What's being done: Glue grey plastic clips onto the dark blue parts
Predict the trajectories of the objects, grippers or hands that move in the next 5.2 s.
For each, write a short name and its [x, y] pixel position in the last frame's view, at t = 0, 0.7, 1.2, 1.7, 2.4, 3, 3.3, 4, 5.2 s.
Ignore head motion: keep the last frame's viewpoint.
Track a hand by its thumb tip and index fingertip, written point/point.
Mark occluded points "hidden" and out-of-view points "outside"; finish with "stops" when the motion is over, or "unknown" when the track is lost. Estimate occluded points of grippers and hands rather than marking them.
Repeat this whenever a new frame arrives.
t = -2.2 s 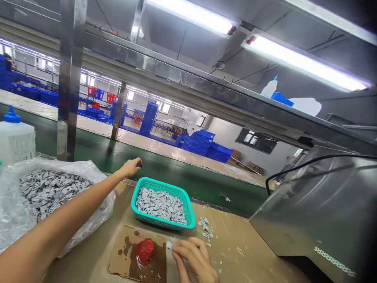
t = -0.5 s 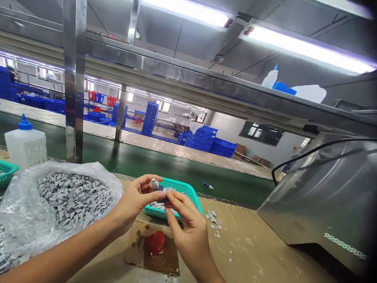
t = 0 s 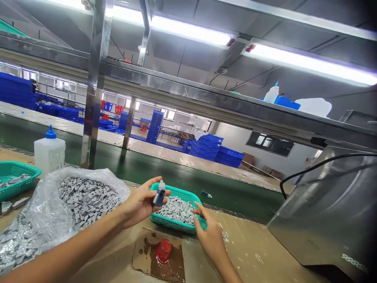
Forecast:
dark blue part with grey tip: [160, 195] [149, 181] [136, 178] [125, 176] [125, 176] hidden hidden hidden hidden
dark blue part with grey tip: [206, 193] [206, 193] [206, 193] [202, 187] [142, 208] [130, 208] [136, 208] [150, 224] [174, 229]
small grey plastic clip: hidden hidden hidden [188, 208] [190, 224] [176, 268] [177, 265] [176, 254] hidden
left hand: [161, 188]/[160, 177] [155, 174]/[153, 164] unknown
right hand: [196, 214]/[194, 201] [186, 216]/[181, 209] [186, 211]/[184, 209] [190, 211]/[186, 203] [190, 230]/[188, 225] [182, 267]/[176, 271] [184, 267]/[177, 271] [184, 254]/[177, 256] [179, 273]/[177, 235]

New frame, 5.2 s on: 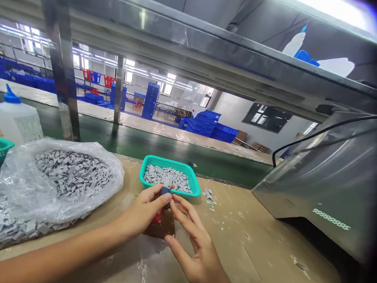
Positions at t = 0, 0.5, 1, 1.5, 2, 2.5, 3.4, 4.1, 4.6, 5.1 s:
dark blue part with grey tip: [166, 193] [151, 171] [135, 156] [136, 136] [127, 140] [120, 144] stops
dark blue part with grey tip: [192, 164] [192, 164] [192, 164] [192, 164] [192, 164] [170, 139] [152, 192] [148, 175] [154, 179] [164, 190]
small grey plastic clip: hidden hidden hidden hidden hidden [183, 173] [168, 201] [172, 220] [173, 222] [171, 211]
left hand: [174, 191]/[174, 192] [155, 165]/[162, 162] [145, 148]/[145, 147] [145, 136]/[144, 132] [155, 149]/[154, 144] [165, 141]/[164, 142] [173, 195]/[166, 194] [154, 179]/[154, 178] [160, 187]/[163, 181] [168, 195]/[164, 187]
right hand: [170, 230]/[169, 199] [181, 179]/[175, 171] [185, 183]/[174, 180] [183, 185]/[176, 184] [183, 177]/[174, 174] [184, 176]/[178, 169] [175, 201]/[170, 203] [179, 221]/[174, 226] [179, 222]/[173, 226] [179, 211]/[172, 214]

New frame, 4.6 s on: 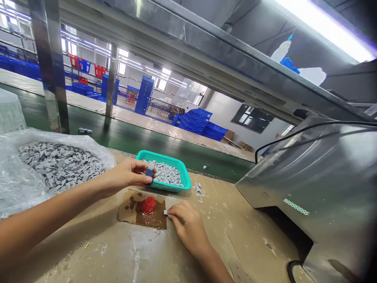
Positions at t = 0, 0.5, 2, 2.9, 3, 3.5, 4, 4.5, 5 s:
dark blue part with grey tip: [150, 171] [159, 183] [170, 193] [154, 165] [143, 151] [132, 144] [122, 147] stops
dark blue part with grey tip: [206, 167] [206, 167] [206, 167] [206, 167] [206, 167] [206, 167] [180, 156] [156, 147] [141, 147]
small grey plastic clip: [166, 212] [164, 202] [173, 195] hidden hidden hidden hidden hidden hidden
left hand: [155, 180]/[157, 175] [162, 187]/[158, 180] [175, 201]/[175, 191] [157, 168]/[161, 165] [149, 155]/[154, 154] [137, 147]/[135, 144] [163, 151]/[161, 149] [149, 153]/[154, 151] [152, 158]/[152, 157]
right hand: [171, 212]/[165, 216] [171, 202]/[165, 205] [170, 221]/[170, 194] [177, 196]/[169, 192] [174, 181]/[167, 180] [170, 177]/[169, 178] [174, 175]/[168, 173] [176, 179]/[167, 178] [178, 176]/[168, 176]

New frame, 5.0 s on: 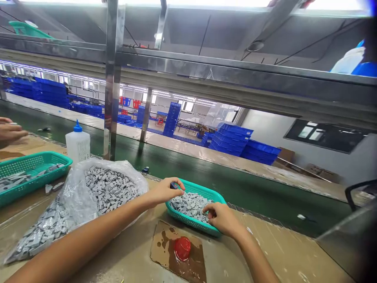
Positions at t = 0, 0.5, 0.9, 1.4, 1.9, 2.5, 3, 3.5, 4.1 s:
dark blue part with grey tip: [175, 186] [181, 194] [186, 198] [180, 215] [191, 247] [199, 247] [193, 233] [200, 251] [200, 265]
small grey plastic clip: hidden hidden [197, 203] [198, 228] [209, 263] [204, 273] [205, 272] [211, 254] [213, 275]
left hand: [185, 193]/[184, 191] [191, 203]/[187, 202] [203, 202]/[193, 205] [201, 229]/[193, 225] [211, 272]/[204, 257] [203, 245]/[209, 236] [199, 246]/[195, 234] [206, 265]/[203, 253] outside/[207, 278]
right hand: [215, 218]/[203, 216] [218, 228]/[202, 218] [205, 207]/[197, 203] [205, 230]/[199, 234] [220, 273]/[214, 275] [215, 277]/outside [214, 276]/[207, 282] [217, 268]/[208, 269] outside/[216, 279]

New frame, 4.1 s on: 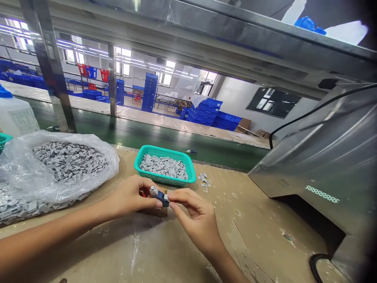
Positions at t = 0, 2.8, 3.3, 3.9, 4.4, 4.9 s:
dark blue part with grey tip: [160, 197] [115, 137] hidden hidden hidden hidden
dark blue part with grey tip: hidden [148, 135] [148, 135] [148, 143] [149, 151] [144, 149]

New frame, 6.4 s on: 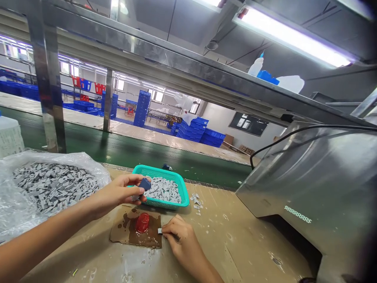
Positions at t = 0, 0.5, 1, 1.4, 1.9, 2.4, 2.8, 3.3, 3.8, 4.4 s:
dark blue part with grey tip: [144, 186] [151, 202] [153, 220] [159, 228] [149, 195] [126, 156] [123, 151] [99, 155] stops
dark blue part with grey tip: [167, 167] [167, 167] [167, 167] [167, 167] [167, 167] [167, 167] [167, 167] [130, 155] [133, 176] [136, 185]
small grey plastic clip: [160, 230] [161, 227] [171, 218] [164, 228] hidden hidden hidden hidden hidden hidden
small grey plastic clip: hidden hidden hidden hidden hidden hidden hidden [166, 181] [170, 227] [169, 230]
left hand: [147, 189]/[150, 183] [152, 206]/[155, 195] [152, 224]/[154, 222] [161, 234]/[160, 231] [156, 197]/[154, 190] [131, 154]/[131, 158] [126, 151]/[124, 155] [127, 158]/[125, 157] [135, 178]/[136, 178] [141, 188]/[141, 183]
right hand: [166, 229]/[160, 234] [170, 224]/[162, 229] [175, 221]/[171, 218] [169, 230]/[165, 228] [162, 231]/[162, 200] [168, 188]/[163, 188] [171, 184]/[165, 183] [168, 179]/[170, 183] [170, 228]/[172, 226] [176, 226]/[169, 227]

